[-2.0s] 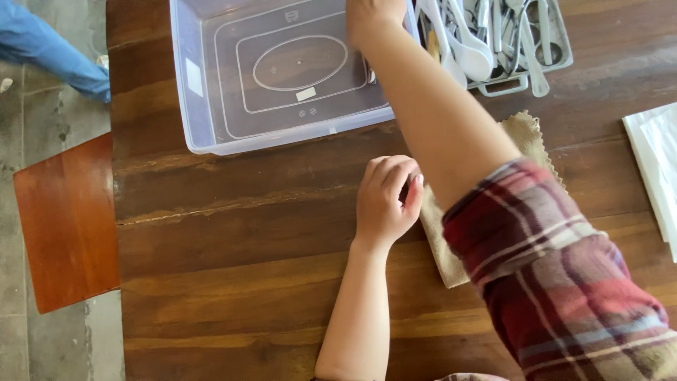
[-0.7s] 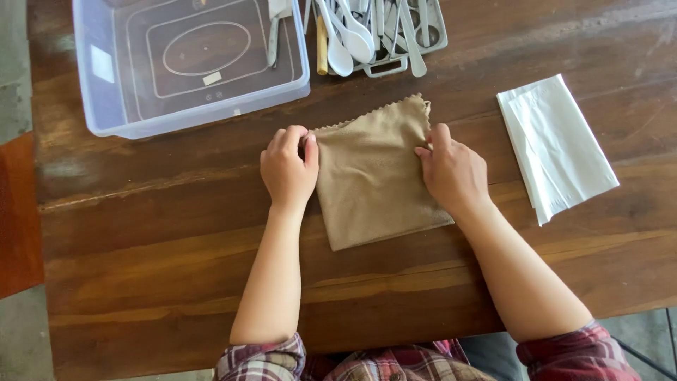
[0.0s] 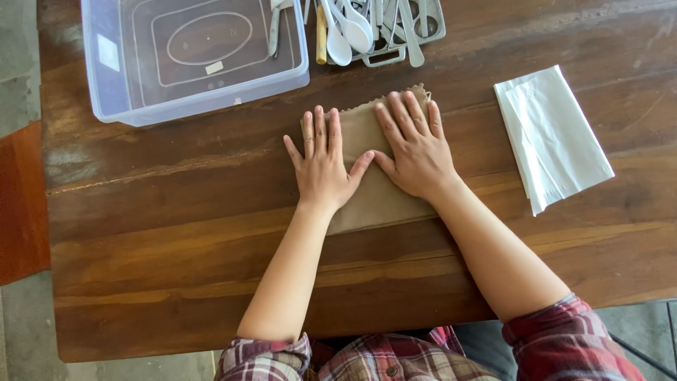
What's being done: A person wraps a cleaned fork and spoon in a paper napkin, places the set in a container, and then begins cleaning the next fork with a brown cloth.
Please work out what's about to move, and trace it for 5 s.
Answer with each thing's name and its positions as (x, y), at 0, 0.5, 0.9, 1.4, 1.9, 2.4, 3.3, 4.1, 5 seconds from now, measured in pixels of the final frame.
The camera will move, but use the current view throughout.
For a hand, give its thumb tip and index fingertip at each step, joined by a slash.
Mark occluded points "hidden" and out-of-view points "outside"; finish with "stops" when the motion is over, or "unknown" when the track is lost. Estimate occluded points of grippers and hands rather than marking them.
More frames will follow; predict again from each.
brown cloth: (372, 180) (377, 173) (382, 164) (382, 164) (382, 164) (383, 169) (396, 188) (384, 188) (397, 169)
white paper napkins: (552, 138) (552, 138) (528, 134) (549, 114) (541, 32) (544, 17) stops
left hand: (370, 154)/(334, 112) (369, 147)/(346, 100) (367, 148)/(344, 100) (365, 147)/(344, 101) (364, 147)/(344, 103) (369, 158)/(347, 109) (414, 134)/(410, 113) (408, 122)/(400, 125) (414, 13)/(406, 14)
right hand: (371, 152)/(379, 107) (386, 140)/(405, 95) (560, 104)/(577, 95) (566, 103)/(588, 116) (566, 7)/(586, 22) (411, 117)/(429, 97) (446, 107)/(443, 95) (412, 120)/(403, 128) (423, 122)/(419, 118)

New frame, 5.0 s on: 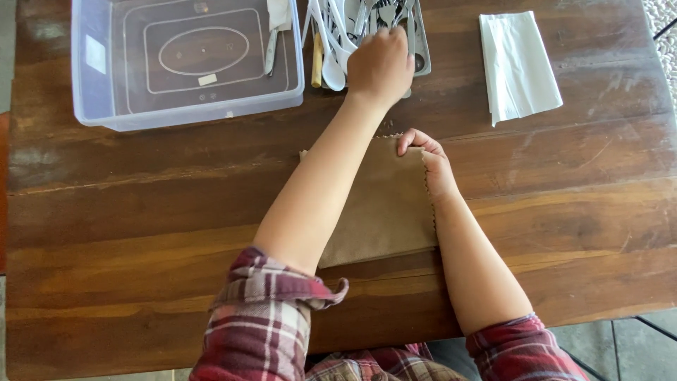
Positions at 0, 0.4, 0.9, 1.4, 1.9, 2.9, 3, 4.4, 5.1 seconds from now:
brown cloth: (381, 203) (396, 197) (375, 202) (397, 208) (381, 203) (406, 199) (406, 199) (397, 213) (398, 219)
metal fork: hidden hidden (379, 62) (368, 165) hidden hidden hidden hidden hidden
left hand: (403, 52)/(395, 52) (381, 44)/(392, 46) (389, 34)/(374, 55) (371, 188)/(376, 190) (376, 30)/(374, 45) (403, 26)/(416, 32) (410, 21)/(417, 23) (381, 191)/(385, 197) (381, 182)/(391, 194)
right hand: (408, 157)/(404, 153) (412, 159)/(405, 153) (407, 154)/(405, 152) (416, 151)/(408, 142) (406, 151)/(400, 145) (403, 154)/(401, 145) (401, 151)/(398, 143) (401, 146)/(399, 127) (388, 153)/(402, 119)

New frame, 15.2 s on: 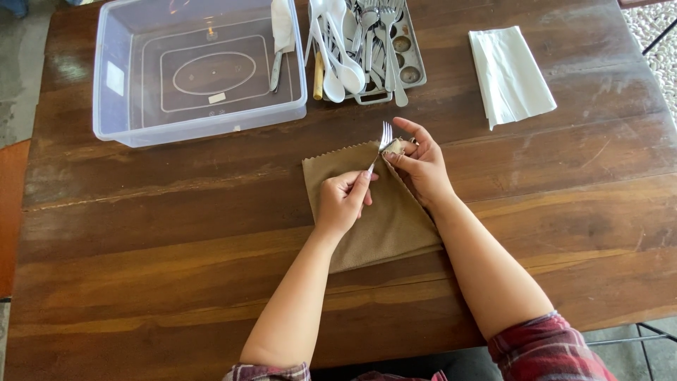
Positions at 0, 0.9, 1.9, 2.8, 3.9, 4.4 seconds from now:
metal fork: (371, 169) (378, 179) (377, 180) (376, 186) (377, 194) (372, 193)
left hand: (365, 174)/(377, 179) (378, 184)/(378, 197) (376, 184)/(376, 198) (377, 189)/(376, 205) (379, 196)/(375, 211) (374, 197)/(370, 213)
right hand: (387, 155)/(399, 121) (384, 153)/(393, 133) (380, 158)/(388, 132) (378, 161)/(389, 133) (378, 164)/(387, 134) (394, 145)/(399, 127)

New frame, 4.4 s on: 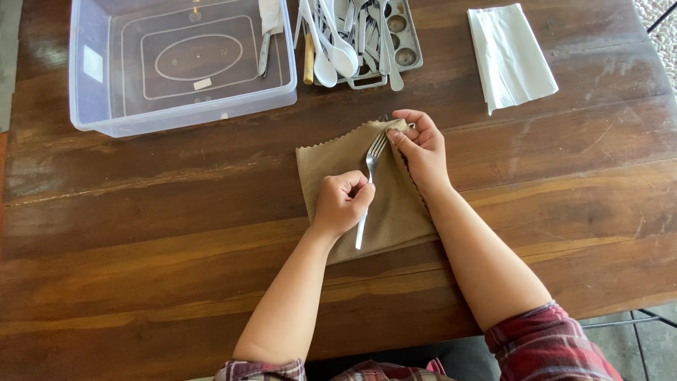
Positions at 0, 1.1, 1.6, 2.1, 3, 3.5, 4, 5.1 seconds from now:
right hand: (391, 132)/(396, 114) (373, 153)/(382, 121) (373, 154)/(382, 120) (374, 155)/(382, 119) (372, 157)/(379, 117) (376, 150)/(377, 122) (373, 153)/(379, 120) (376, 148)/(383, 127)

